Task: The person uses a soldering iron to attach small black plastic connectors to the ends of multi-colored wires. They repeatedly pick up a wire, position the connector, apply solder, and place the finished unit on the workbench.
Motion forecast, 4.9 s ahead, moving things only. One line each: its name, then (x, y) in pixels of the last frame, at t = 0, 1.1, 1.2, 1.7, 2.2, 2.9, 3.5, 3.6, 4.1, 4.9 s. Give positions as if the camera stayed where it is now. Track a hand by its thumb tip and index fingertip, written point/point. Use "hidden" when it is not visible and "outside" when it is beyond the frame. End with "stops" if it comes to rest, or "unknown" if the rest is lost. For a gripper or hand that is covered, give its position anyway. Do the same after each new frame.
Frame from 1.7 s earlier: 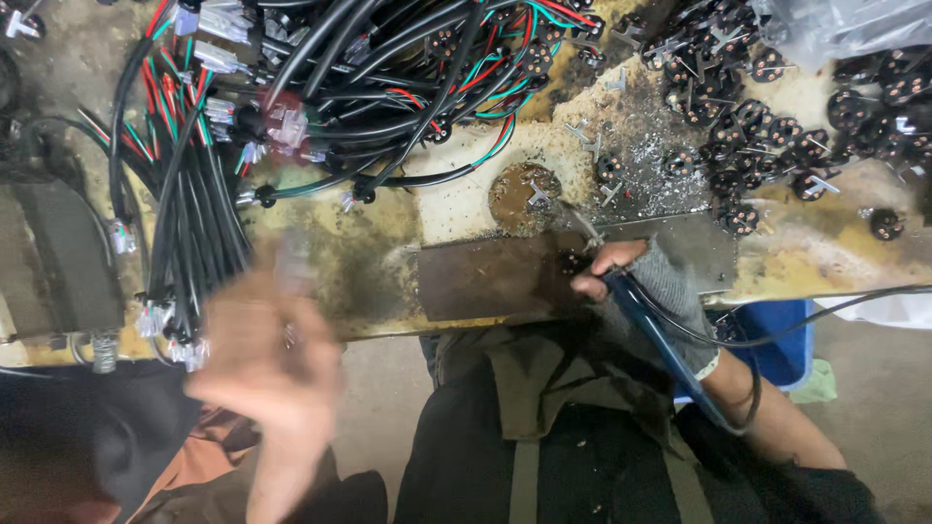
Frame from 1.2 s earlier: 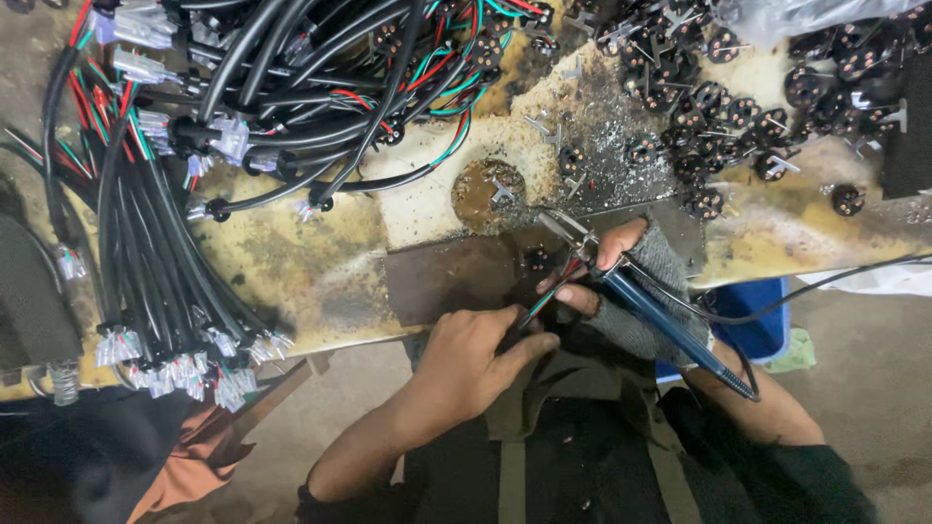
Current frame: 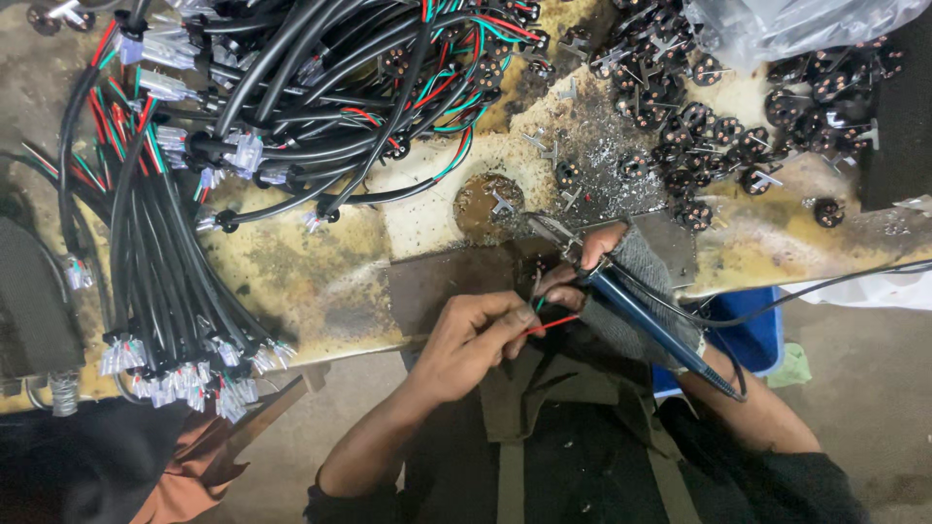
blue-handled soldering iron: (629, 306) (621, 341) (621, 333) (604, 351) (611, 358) (647, 390) (659, 387) (660, 386) (692, 388) (620, 369)
black cable with red and green wires: (517, 323) (463, 294) (460, 285) (486, 321) (491, 331) (498, 322) (506, 324) stops
small round black connector: (530, 271) (530, 271) (530, 271) (543, 291) (545, 301) (529, 282) stops
left hand: (528, 315)/(533, 335) (484, 278)/(479, 266) (476, 267)/(470, 257) (516, 302)/(508, 295) (523, 314)/(515, 307) (526, 306)/(520, 294) (532, 312)/(522, 296) stops
right hand: (554, 295)/(578, 261) (559, 311)/(595, 292) (566, 317)/(597, 290) (547, 325)/(573, 298) (583, 344)/(582, 333) (596, 343)/(602, 355) (601, 337)/(628, 357) (618, 338)/(628, 352) (635, 330)/(648, 349) (584, 358)/(586, 344)

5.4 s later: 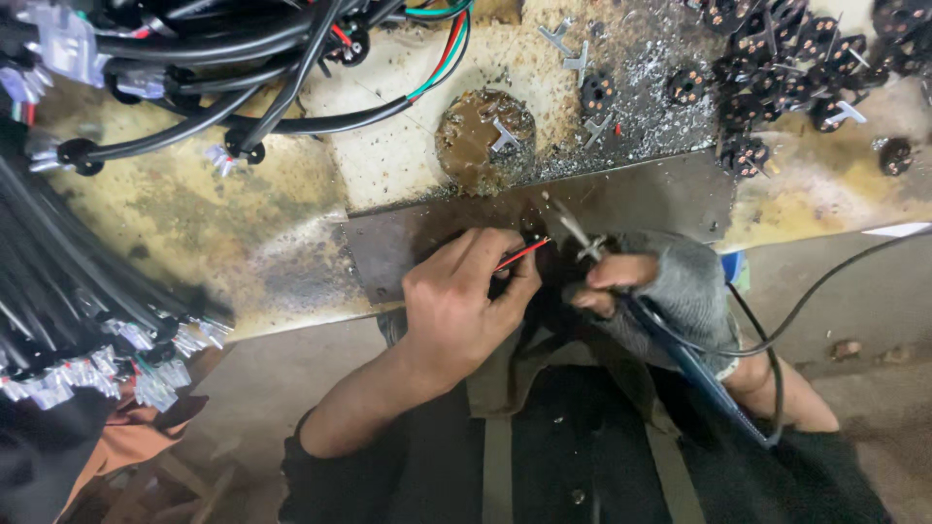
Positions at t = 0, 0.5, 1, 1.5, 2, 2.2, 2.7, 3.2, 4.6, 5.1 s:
blue-handled soldering iron: (652, 320) (629, 302) (636, 285) (627, 291) (619, 300) (605, 313) (585, 316) (603, 317) (674, 344) (652, 352)
black cable with red and green wires: (497, 274) (495, 273) (492, 260) (490, 266) (436, 241) (438, 274) (489, 293) (481, 281) (499, 273) (497, 273)
small round black connector: (532, 240) (527, 238) (522, 237) (501, 247) (480, 257) (487, 260) (515, 256) hidden (525, 251) (523, 250)
left hand: (527, 258)/(514, 245) (518, 268)/(509, 252) (496, 250)/(496, 242) (513, 259)/(509, 253) (463, 211)/(449, 230) (470, 241)/(462, 248) (514, 283)/(516, 272) (503, 263)/(494, 259) (521, 262)/(502, 268) (519, 260)/(500, 267)
right hand: (563, 289)/(593, 275) (540, 264)/(598, 240) (546, 253)/(602, 214) (528, 258)/(545, 249) (527, 272)/(583, 241) (528, 301)/(573, 261) (545, 296)/(550, 258) (545, 292)/(566, 244) (598, 290)/(605, 315) (592, 310)/(606, 301)

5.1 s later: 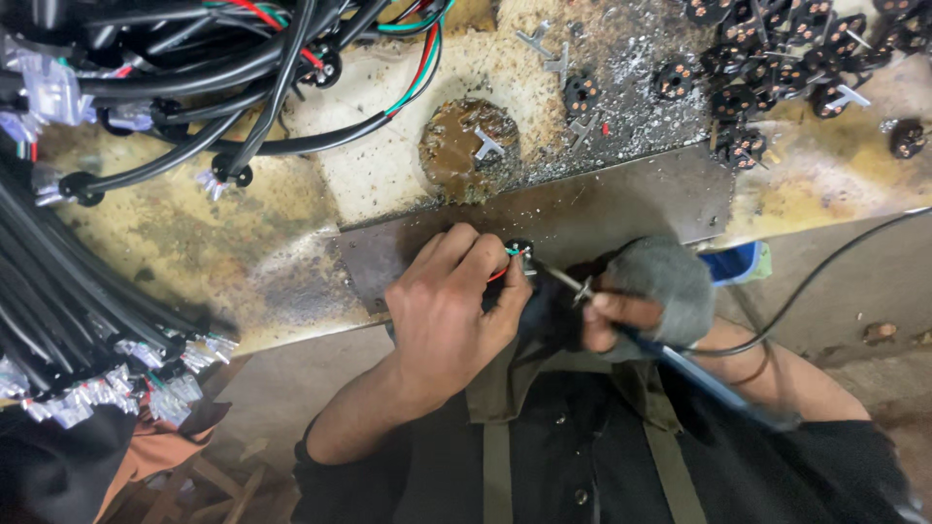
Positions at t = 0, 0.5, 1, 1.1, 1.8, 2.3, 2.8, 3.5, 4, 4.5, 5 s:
blue-handled soldering iron: (658, 349) (701, 284) (744, 170) (769, 175) (800, 209) (901, 251) (633, 296) (707, 196) (641, 265) (597, 288) (627, 294)
black cable with red and green wires: (494, 277) (489, 272) (490, 265) (494, 263) (498, 260) (495, 258) (489, 254) (499, 249) (447, 250) outside outside
small round black connector: (518, 253) (516, 249) (517, 244) (519, 243) (522, 242) (520, 241) (515, 240) (520, 236) (493, 236) hidden hidden
small round black connector: (673, 80) (673, 80) (664, 99) (658, 113) (705, 128) hidden hidden hidden hidden hidden hidden
small round black connector: hidden hidden hidden hidden hidden hidden hidden (642, 122) (595, 162) (554, 197) (517, 229)
left hand: (515, 262)/(496, 271) (513, 260)/(493, 269) (513, 253)/(494, 262) (513, 252)/(493, 260) (517, 250)/(497, 260) (519, 246)/(496, 260) (513, 247)/(491, 257) (519, 246)/(498, 251) (476, 247)/(435, 220) (130, 173)/outside outside
right hand: (595, 309)/(610, 299) (592, 249)/(597, 241) (663, 108)/(725, 69) (657, 148)/(723, 85) (742, 139)/(787, 106) (898, 149)/outside (598, 237)/(617, 225) (661, 124)/(655, 80) (618, 177)/(630, 153) (592, 222)/(577, 187) (548, 251)/(592, 193)

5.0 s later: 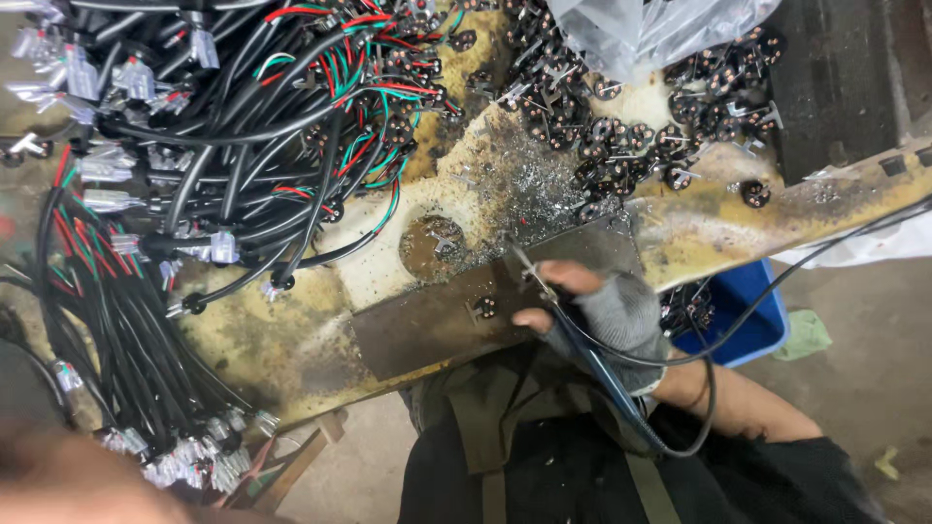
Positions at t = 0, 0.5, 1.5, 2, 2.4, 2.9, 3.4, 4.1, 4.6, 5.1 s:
blue-handled soldering iron: (585, 349) (593, 338) (589, 330) (596, 330) (590, 340) (566, 345) (577, 357) (662, 401) (665, 415) (645, 414)
black cable with red and green wires: hidden (490, 365) (491, 351) (468, 359) (465, 353) (426, 305) (460, 352) (474, 348) stops
left hand: (83, 407)/(67, 418) (505, 359)/(499, 342) (489, 333)/(503, 357) (500, 333)/(490, 322) (492, 329)/(476, 325) (445, 285)/(431, 295) (483, 332)/(473, 329) (492, 330)/(478, 326) stops
right hand: (518, 323)/(539, 274) (516, 322)/(549, 295) (526, 311)/(552, 290) (525, 320)/(562, 293) (516, 316)/(528, 316) (533, 341)/(530, 310) (525, 336)/(544, 296) (600, 354)/(612, 365) (605, 361)/(627, 364) (593, 376)/(607, 374)

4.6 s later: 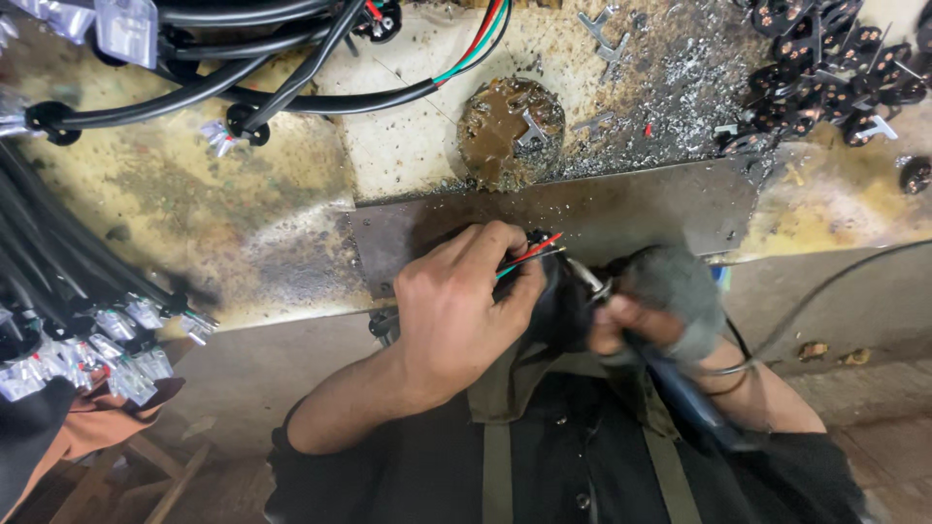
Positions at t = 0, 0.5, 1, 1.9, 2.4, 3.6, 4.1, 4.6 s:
blue-handled soldering iron: (655, 364) (645, 364) (670, 304) (612, 285) (616, 281) (569, 309) (570, 299) (566, 299)
black cable with red and green wires: (505, 277) (505, 279) (494, 273) (504, 248) (482, 259) (479, 272) (463, 270) (461, 273)
small round black connector: (537, 239) (539, 239) (532, 239) (527, 226) (520, 239) (517, 237) (517, 234) (509, 234)
left hand: (532, 259)/(518, 248) (532, 259)/(518, 252) (520, 250)/(508, 242) (523, 250)/(520, 236) (501, 221)/(500, 220) (501, 251)/(502, 240) (511, 254)/(510, 260) (508, 264)/(508, 267)
right hand: (612, 298)/(625, 302) (601, 314)/(610, 312) (592, 282)/(610, 264) (552, 239)/(603, 231) (534, 249)/(584, 212) (536, 288)/(533, 278) (536, 280)/(547, 252) (548, 291)/(547, 264)

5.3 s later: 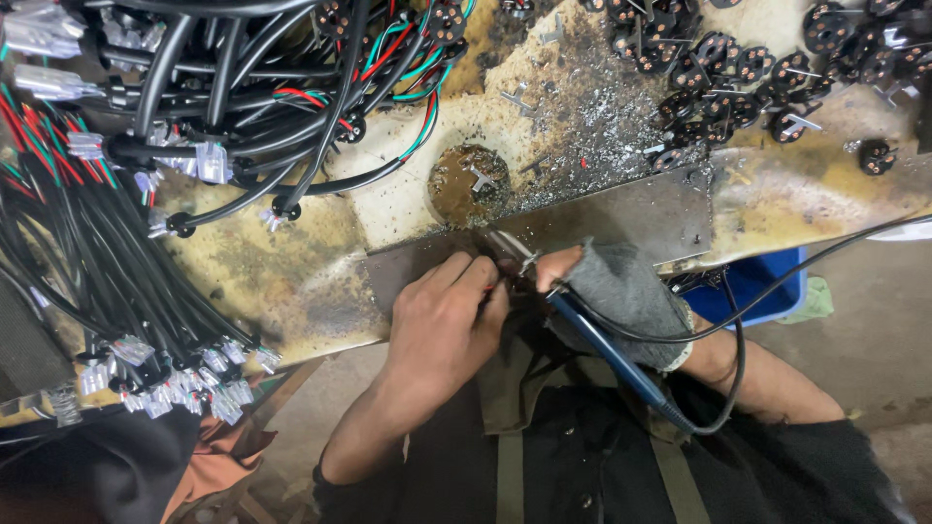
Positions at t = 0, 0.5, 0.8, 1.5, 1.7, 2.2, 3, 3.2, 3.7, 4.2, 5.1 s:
blue-handled soldering iron: (582, 323) (643, 378) (650, 371) (656, 370) (657, 369) (676, 342) (754, 136) (722, 167) (629, 290) (706, 279) (692, 277)
black cable with red and green wires: (485, 298) (492, 297) (496, 293) (498, 296) (497, 294) (495, 290) (496, 285) (499, 286) (501, 286) (501, 285) (421, 235)
small round black connector: (510, 272) (514, 275) (517, 272) (518, 273) (516, 273) (514, 272) (516, 265) (520, 266) (519, 265) (521, 262) (448, 213)
left hand: (500, 289)/(490, 285) (513, 293)/(496, 297) (516, 284)/(496, 288) (520, 287)/(504, 284) (518, 285)/(499, 289) (515, 280)/(493, 285) (518, 272)/(497, 281) (517, 275)/(498, 283) (519, 275)/(500, 281) (520, 273)/(502, 280) (449, 238)/(376, 188)
right hand: (543, 297)/(551, 298) (593, 323)/(601, 325) (594, 324)/(604, 315) (590, 329)/(598, 316) (595, 318)/(610, 327) (593, 296)/(599, 314) (692, 58)/(742, 15) (669, 94)/(710, 87) (618, 258)/(581, 222) (637, 234)/(680, 204) (596, 250)/(673, 207)

